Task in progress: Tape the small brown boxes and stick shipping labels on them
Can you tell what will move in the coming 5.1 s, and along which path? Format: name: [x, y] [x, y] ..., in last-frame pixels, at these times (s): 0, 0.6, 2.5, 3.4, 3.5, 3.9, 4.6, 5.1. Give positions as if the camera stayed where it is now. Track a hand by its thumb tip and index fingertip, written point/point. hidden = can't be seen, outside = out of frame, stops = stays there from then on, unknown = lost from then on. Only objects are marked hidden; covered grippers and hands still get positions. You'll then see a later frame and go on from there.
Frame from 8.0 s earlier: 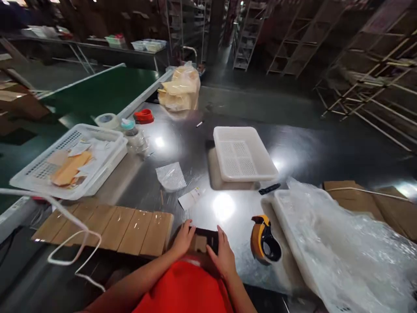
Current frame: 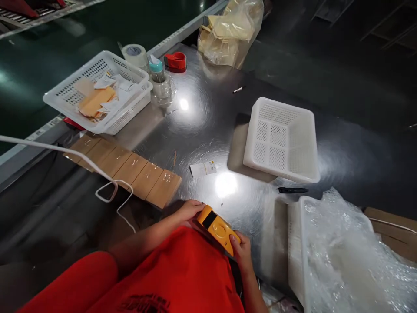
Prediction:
small brown cardboard box: [197, 221] [199, 225] [205, 226] [208, 222] [210, 224] [207, 219] [199, 214] [200, 209]
yellow and black tape dispenser: [218, 230] [216, 228] [217, 226] [243, 253] [243, 253] [245, 257] [226, 229] [212, 216]
left hand: [207, 205]/[206, 213] [196, 206]/[199, 211] [204, 230]/[210, 201] [200, 229]/[208, 206] [205, 235]/[216, 210] [217, 247]/[223, 220] [191, 230]/[202, 197] [192, 219]/[198, 194]
right hand: [230, 233]/[234, 245] [227, 232]/[234, 246] [223, 227]/[229, 241] [251, 255]/[257, 272] [251, 255]/[256, 271] [253, 261]/[257, 276] [234, 231]/[241, 242] [217, 214]/[223, 225]

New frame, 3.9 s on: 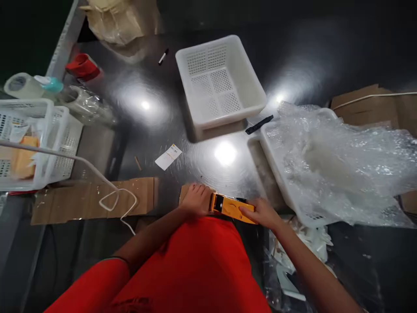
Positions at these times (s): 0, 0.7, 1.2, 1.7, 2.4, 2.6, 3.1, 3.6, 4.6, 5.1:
small brown cardboard box: [194, 197] [178, 199] [179, 194] [198, 198] [203, 197] [203, 197] [201, 197] [165, 200] [177, 194] [188, 202]
yellow and black tape dispenser: [233, 209] [206, 198] [187, 194] [201, 195] [226, 199] [234, 203] [240, 202] [185, 197] [214, 171] [247, 171]
left hand: [213, 214]/[211, 189] [177, 216]/[172, 183] [176, 206]/[171, 183] [192, 202]/[192, 182] [205, 208]/[208, 182] [207, 207]/[209, 184] [205, 209]/[212, 186] [165, 215]/[159, 182] [184, 206]/[177, 177] [179, 223]/[186, 177]
right hand: [242, 207]/[252, 217] [213, 194]/[225, 199] [190, 190]/[202, 195] [207, 193]/[216, 199] [229, 195]/[240, 203] [240, 199]/[249, 207] [241, 197]/[252, 205] [185, 193]/[199, 199] [207, 186]/[214, 189] [219, 187]/[225, 174]

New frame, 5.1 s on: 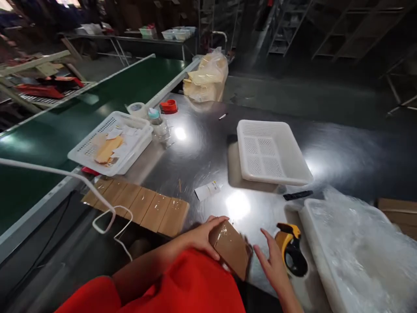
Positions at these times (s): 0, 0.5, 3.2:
small brown cardboard box: [230, 248] [209, 225] hidden
folded strip of shipping labels: [208, 190] [208, 190] [141, 214]
right hand: [256, 246]/[260, 233] [207, 216]/[215, 218] [114, 174]/[111, 168]

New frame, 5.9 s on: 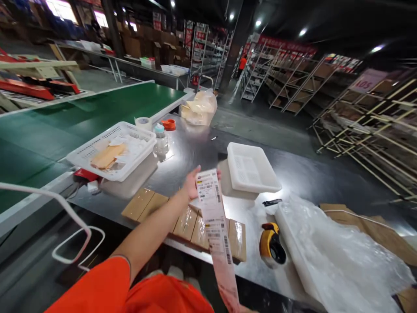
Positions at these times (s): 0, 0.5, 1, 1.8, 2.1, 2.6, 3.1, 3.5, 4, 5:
folded strip of shipping labels: [216, 230] [191, 211] [197, 225] [165, 228] [155, 213] [127, 226] [47, 256] [96, 224] [114, 232] [65, 264]
left hand: [203, 167]/[218, 173] [183, 155]/[188, 161] [189, 250]/[192, 251] [145, 259]/[157, 242] [146, 229]/[155, 232] [117, 220]/[118, 238] [40, 232]/[55, 250] [93, 212]/[104, 223] [112, 229]/[122, 234] [67, 262]/[64, 268]

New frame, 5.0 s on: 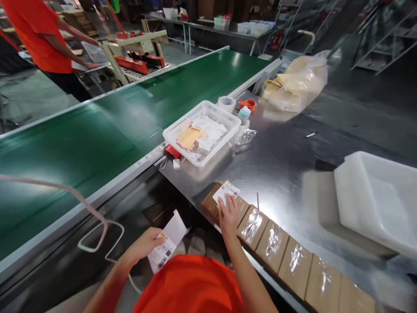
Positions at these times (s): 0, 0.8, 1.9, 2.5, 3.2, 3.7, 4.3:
folded strip of shipping labels: [167, 243] hidden [220, 237] [215, 239] [205, 245] [228, 246] [243, 251]
white shipping label: [225, 193] [217, 195] [216, 199] stops
right hand: [219, 205]/[217, 199] [206, 204]/[214, 193] [228, 235]/[224, 232] [244, 198]/[242, 202] [219, 205]/[231, 195] [243, 227]/[237, 223] [257, 228]/[251, 232]

